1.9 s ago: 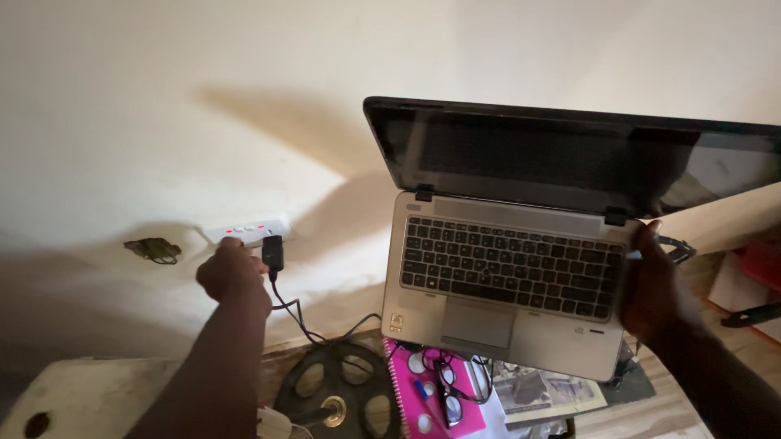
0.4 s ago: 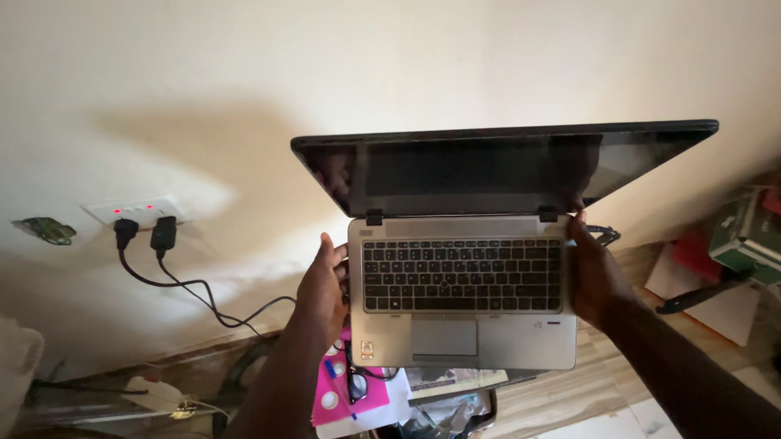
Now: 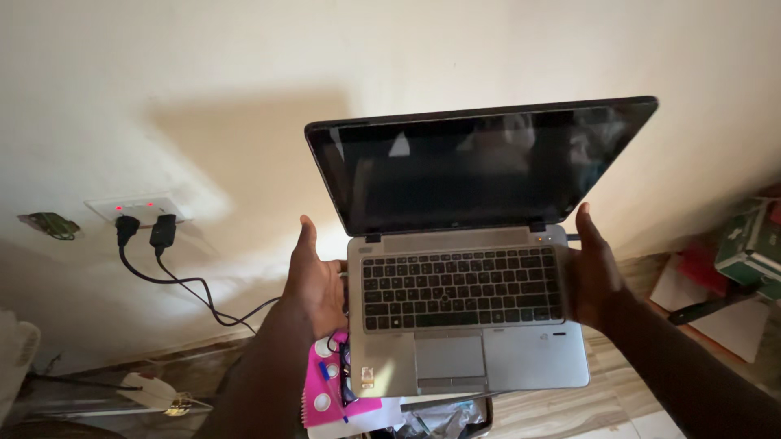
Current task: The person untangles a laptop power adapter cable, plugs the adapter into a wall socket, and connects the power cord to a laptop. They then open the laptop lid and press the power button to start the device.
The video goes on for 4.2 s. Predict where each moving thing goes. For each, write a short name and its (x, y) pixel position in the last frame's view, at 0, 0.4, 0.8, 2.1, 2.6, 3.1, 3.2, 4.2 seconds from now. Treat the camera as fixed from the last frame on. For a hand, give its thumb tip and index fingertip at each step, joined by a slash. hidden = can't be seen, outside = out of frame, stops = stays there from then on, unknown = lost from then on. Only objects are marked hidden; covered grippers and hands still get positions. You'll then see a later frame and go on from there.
silver laptop: (461, 254) (455, 257) (452, 259) (451, 279) (450, 286) (452, 292) stops
left hand: (304, 218)/(369, 262) (314, 202)/(371, 232) (331, 209)/(389, 261) (346, 228)/(383, 272) (348, 248)/(366, 280) (341, 254)/(359, 287) (341, 253)/(357, 289) (347, 260)/(360, 301)
right hand: (588, 207)/(516, 248) (579, 201)/(511, 240) (575, 193)/(512, 243) (545, 204)/(509, 253) (539, 211)/(513, 266) (537, 217)/(516, 272) (533, 216)/(516, 271) (537, 220)/(519, 278)

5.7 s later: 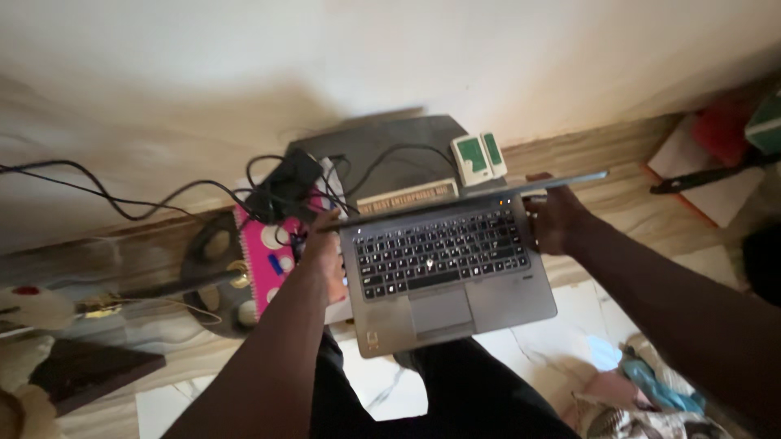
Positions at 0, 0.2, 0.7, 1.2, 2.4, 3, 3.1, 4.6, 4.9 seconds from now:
silver laptop: (443, 254) (442, 251) (438, 241) (448, 233) (442, 230) (444, 249) stops
left hand: (336, 209)/(358, 232) (342, 201)/(369, 225) (338, 200)/(361, 214) (345, 203)/(362, 210) (338, 207)/(344, 216) (326, 224)/(347, 238) (324, 223)/(346, 236) (259, 237)/(294, 241) (250, 256)/(284, 257)
right hand: (529, 176)/(508, 204) (529, 174)/(508, 202) (518, 180)/(497, 205) (523, 166)/(501, 196) (517, 168)/(498, 198) (550, 186)/(527, 208) (556, 187)/(532, 209) (548, 178)/(524, 201) (533, 184)/(515, 206)

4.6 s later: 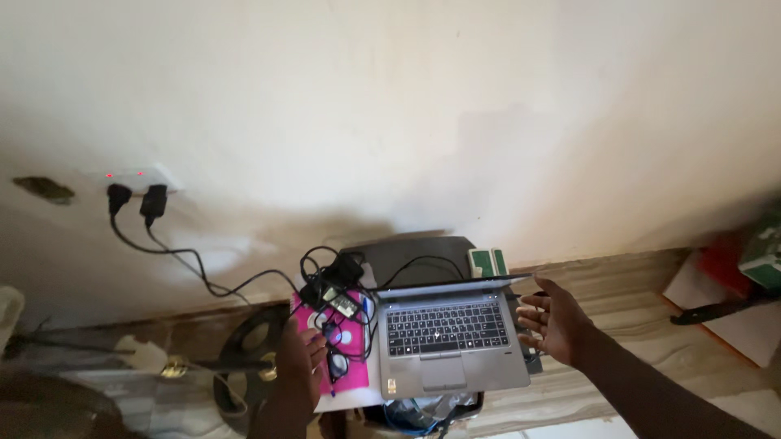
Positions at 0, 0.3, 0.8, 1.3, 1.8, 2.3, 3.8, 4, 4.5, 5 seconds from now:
left hand: (291, 322)/(319, 330) (281, 338)/(308, 344) (245, 389)/(278, 390) outside outside outside (326, 340)/(324, 412) (327, 350)/(324, 423) (339, 369)/(343, 427) (259, 415)/(302, 412)
right hand: (537, 278)/(524, 301) (525, 283)/(515, 305) (499, 308)/(493, 329) (469, 336)/(465, 356) (473, 346)/(470, 368) (460, 345)/(456, 369) (482, 301)/(512, 364) (482, 303)/(514, 365) (471, 324)/(509, 369) (409, 335)/(410, 355)

